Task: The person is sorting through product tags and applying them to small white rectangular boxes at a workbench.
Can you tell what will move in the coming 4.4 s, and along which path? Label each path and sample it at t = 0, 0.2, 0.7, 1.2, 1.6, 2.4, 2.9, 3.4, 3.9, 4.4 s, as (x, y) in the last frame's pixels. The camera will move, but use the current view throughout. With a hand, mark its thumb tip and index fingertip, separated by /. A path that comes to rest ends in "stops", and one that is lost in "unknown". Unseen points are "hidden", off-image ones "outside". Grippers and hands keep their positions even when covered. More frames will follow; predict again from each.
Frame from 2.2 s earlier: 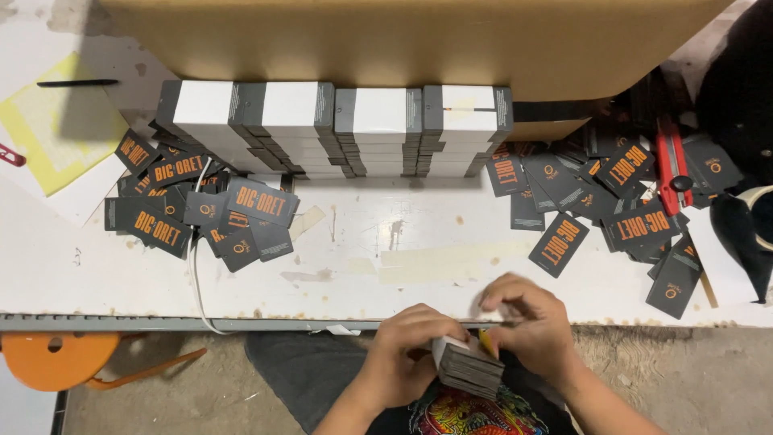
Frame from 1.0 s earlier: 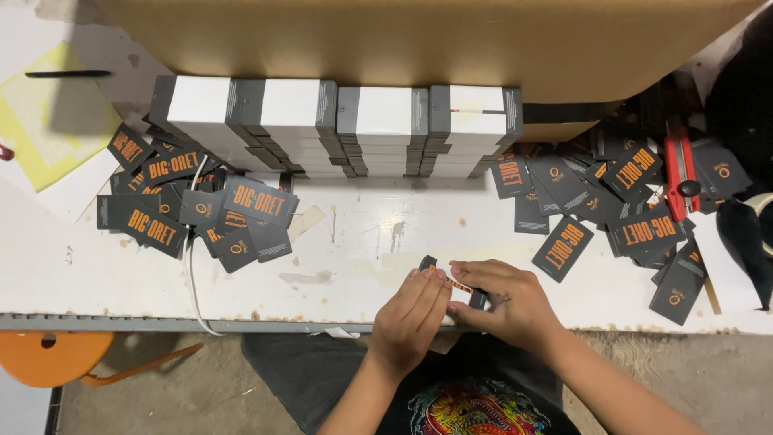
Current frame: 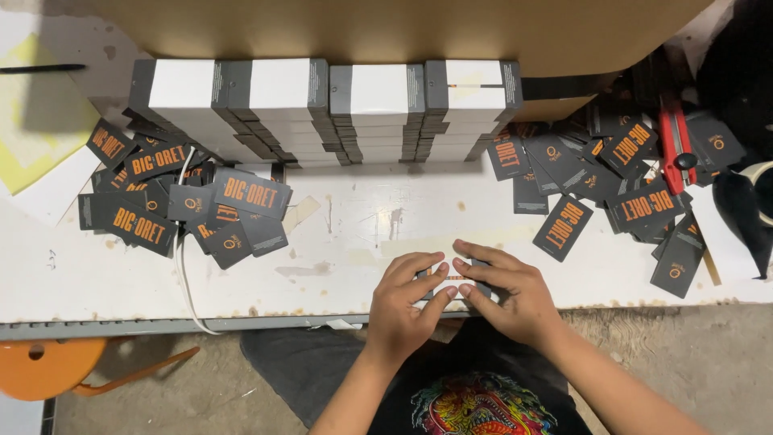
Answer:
stack of black tags with white paper band: (452, 280) (449, 282) (454, 282) (452, 280) (456, 287) (449, 283) (454, 285) (457, 285) (427, 289) (425, 289)
black BIG ORET tag: (563, 227) (563, 227) (563, 227) (563, 227) (563, 227) (563, 227) (563, 227) (610, 219) stops
left hand: (454, 287)/(451, 271) (452, 284)/(452, 272) (451, 293)/(452, 255) (451, 288)/(455, 269) (454, 284)/(454, 282) (446, 279)/(450, 277) (454, 286)/(454, 289) (451, 291)/(455, 292) (420, 295)/(420, 299) (418, 295)/(420, 295)
right hand: (462, 287)/(453, 265) (463, 282)/(454, 272) (464, 280)/(457, 274) (462, 280)/(454, 274) (471, 286)/(462, 278) (453, 285)/(460, 284) (468, 280)/(463, 277) (588, 258)/(591, 252) (473, 255)/(471, 257) (476, 254)/(464, 260)

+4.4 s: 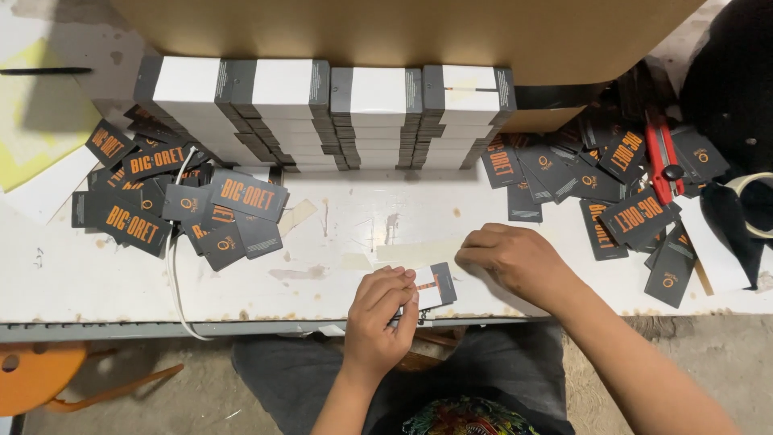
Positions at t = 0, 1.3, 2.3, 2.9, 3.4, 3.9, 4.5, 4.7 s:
small piece of masking tape: hidden hidden hidden (463, 257) (501, 245) (418, 257) (460, 204) (454, 217)
right hand: (473, 257)/(461, 263) (481, 254)/(457, 258) (478, 252)/(457, 258) (482, 254)/(468, 265) (531, 242)/(520, 241) (425, 299)/(420, 267) (424, 297)/(462, 216) (423, 295)/(456, 229)

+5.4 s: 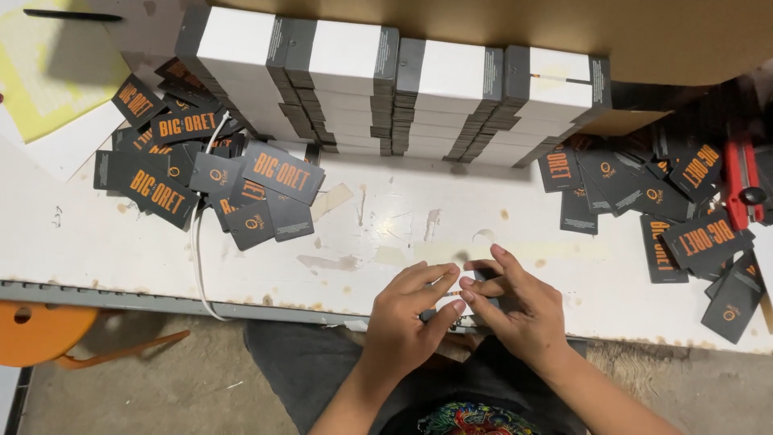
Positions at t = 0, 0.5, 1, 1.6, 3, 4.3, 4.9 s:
small piece of masking tape: (483, 234) (460, 228) (460, 228) (461, 226) (467, 286) (481, 245) (481, 243)
left hand: (462, 302)/(461, 276) (454, 298)/(459, 281) (456, 307)/(458, 285) (454, 305)/(459, 290) (454, 305)/(457, 290) (451, 315)/(450, 280) (453, 315)/(445, 282)
right hand: (467, 292)/(495, 248) (467, 289)/(495, 250) (496, 217)/(488, 211) (464, 205)/(462, 212) (461, 303)/(471, 298) (461, 305)/(493, 246) (460, 299)/(494, 242)

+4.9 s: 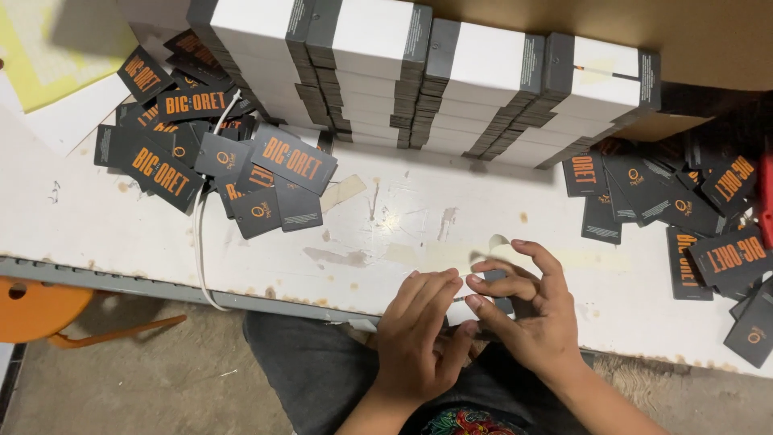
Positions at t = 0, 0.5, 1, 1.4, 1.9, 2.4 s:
small piece of masking tape: (500, 244) (496, 253) (485, 316) (473, 308) (469, 309) (470, 299)
left hand: (470, 320)/(462, 284) (454, 308)/(457, 291) (452, 311)/(459, 299) (452, 314)/(457, 296) (450, 314)/(457, 296) (450, 312)/(454, 303)
right hand: (474, 302)/(513, 245) (477, 303)/(510, 253) (496, 309)/(493, 308) (492, 299)/(480, 295) (479, 304)/(460, 298) (471, 306)/(463, 251)

